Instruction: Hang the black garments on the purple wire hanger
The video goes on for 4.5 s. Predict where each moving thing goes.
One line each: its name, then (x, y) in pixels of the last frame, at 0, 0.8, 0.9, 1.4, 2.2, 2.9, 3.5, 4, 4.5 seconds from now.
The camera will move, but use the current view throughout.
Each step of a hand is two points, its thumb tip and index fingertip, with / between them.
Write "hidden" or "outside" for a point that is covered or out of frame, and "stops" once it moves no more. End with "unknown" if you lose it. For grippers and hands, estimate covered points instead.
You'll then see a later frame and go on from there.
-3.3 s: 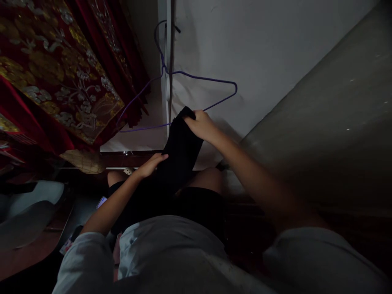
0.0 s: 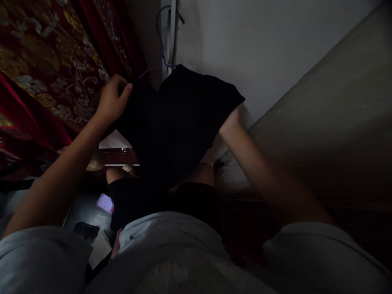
black zip-up top: (175, 123) (155, 161) (155, 177) (172, 113) (155, 122) (156, 123) (167, 126) (171, 130) (176, 132)
purple wire hanger: (168, 78) (146, 129) (150, 139) (204, 54) (178, 79) stops
left hand: (131, 84)/(130, 84) (160, 127)/(149, 126) (170, 145)/(157, 145) (117, 104)/(133, 117) (133, 154)/(131, 152) (143, 160)/(131, 154) (168, 161)/(170, 163) (181, 157)/(183, 156) (182, 97)/(178, 100)
right hand: (232, 82)/(207, 88) (173, 138)/(172, 108) (166, 138)/(162, 109) (216, 87)/(236, 57) (160, 148)/(163, 148) (171, 157)/(172, 167) (166, 159)/(167, 163) (179, 90)/(176, 102) (177, 101)/(181, 109)

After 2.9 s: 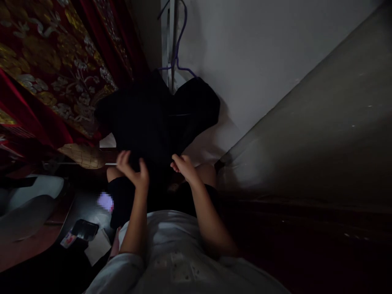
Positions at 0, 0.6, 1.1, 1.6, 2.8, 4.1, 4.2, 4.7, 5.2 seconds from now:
black zip-up top: (156, 123) (166, 125) (171, 129) (175, 131) (180, 123) (162, 166) (173, 165) (167, 154) (173, 142)
left hand: (143, 159)/(131, 152) (168, 160)/(170, 162) (180, 156)/(183, 156) (181, 97)/(177, 99) (133, 140)/(135, 135) (158, 132)/(171, 139) (158, 147)/(164, 159) (151, 161)/(153, 161) (129, 126)/(129, 127)
right hand: (171, 156)/(172, 166) (166, 158)/(166, 162) (178, 89)/(175, 102) (177, 100)/(181, 109) (175, 149)/(177, 155) (161, 153)/(167, 153) (174, 142)/(179, 143) (187, 110)/(191, 114) (209, 109)/(218, 117)

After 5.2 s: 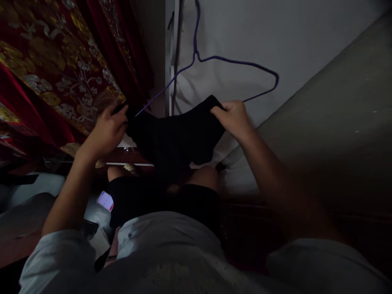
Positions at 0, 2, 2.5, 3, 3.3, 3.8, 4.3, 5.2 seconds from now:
black zip-up top: (175, 143) (151, 176) (173, 152) (178, 114) (174, 117) (179, 130) (169, 129) (167, 125)
purple wire hanger: (199, 82) (130, 106) (135, 117) (155, 61) (156, 55) (175, 83) (171, 87) (171, 87)
left hand: (131, 126)/(131, 127) (134, 85)/(155, 95) (136, 100)/(134, 92) (161, 106)/(166, 92) (160, 143)/(163, 131) (170, 157)/(169, 154) (180, 166)/(161, 150) (172, 168)/(171, 162)
right hand: (212, 110)/(221, 118) (194, 214)/(169, 186) (202, 111)/(192, 127) (256, 55)/(241, 71) (260, 45)/(243, 60) (268, 92)/(253, 97) (176, 169)/(179, 165) (173, 164)/(174, 164)

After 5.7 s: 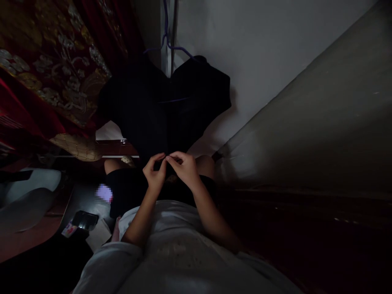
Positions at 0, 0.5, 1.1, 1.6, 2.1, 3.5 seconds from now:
black zip-up top: (164, 114) (164, 114) (160, 113) (162, 120) (175, 113) (165, 135)
left hand: (166, 158)/(164, 155) (168, 158)/(165, 159) (168, 132)/(167, 127) (148, 56)/(149, 59) unknown
right hand: (167, 157)/(167, 159) (171, 151)/(172, 154) (176, 74)/(176, 86) (167, 102)/(171, 108) (168, 138)/(170, 143) (199, 95)/(211, 102)

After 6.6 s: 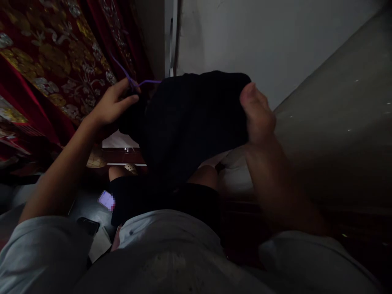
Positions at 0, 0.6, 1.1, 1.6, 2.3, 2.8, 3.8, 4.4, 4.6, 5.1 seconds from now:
black zip-up top: (184, 127) (150, 168) (146, 166) (168, 123) (157, 130) (172, 130) (165, 126) (167, 135) (169, 135) (166, 140)
purple wire hanger: (141, 94) (135, 127) (148, 127) (186, 67) (176, 85) stops
left hand: (136, 99)/(138, 97) (153, 105)/(144, 121) (162, 112)/(160, 100) (125, 117)/(128, 115) (136, 145)/(131, 145) (168, 168)/(169, 162) (171, 164)/(173, 164) (174, 111)/(175, 98) (177, 102)/(178, 102) (166, 93)/(167, 94)
right hand: (251, 78)/(219, 95) (179, 146)/(173, 126) (168, 134)/(172, 106) (197, 101)/(221, 57) (164, 150)/(164, 148) (167, 163)/(168, 165) (170, 123)/(172, 136) (176, 88)/(178, 107) (172, 98)/(179, 113) (162, 114)/(166, 126)

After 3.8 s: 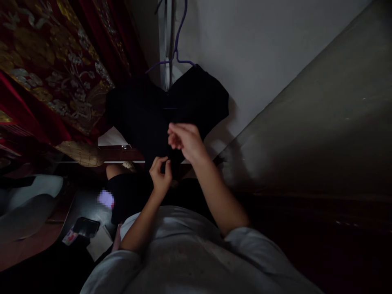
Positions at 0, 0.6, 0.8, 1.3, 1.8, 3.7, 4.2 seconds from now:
black zip-up top: (162, 121) (165, 130) (167, 130) (163, 136) (176, 122) (188, 146) (173, 146)
left hand: (169, 160)/(172, 161) (171, 104)/(171, 90) (174, 94)/(175, 95) (162, 83)/(163, 85) (116, 132)/(131, 134) (156, 160)/(153, 160) (145, 116)/(138, 126)
right hand: (167, 117)/(169, 132) (173, 78)/(175, 100) (169, 90)/(176, 106) (159, 108)/(163, 122) (164, 144)/(167, 153) (213, 102)/(226, 108) (206, 107)/(214, 114)

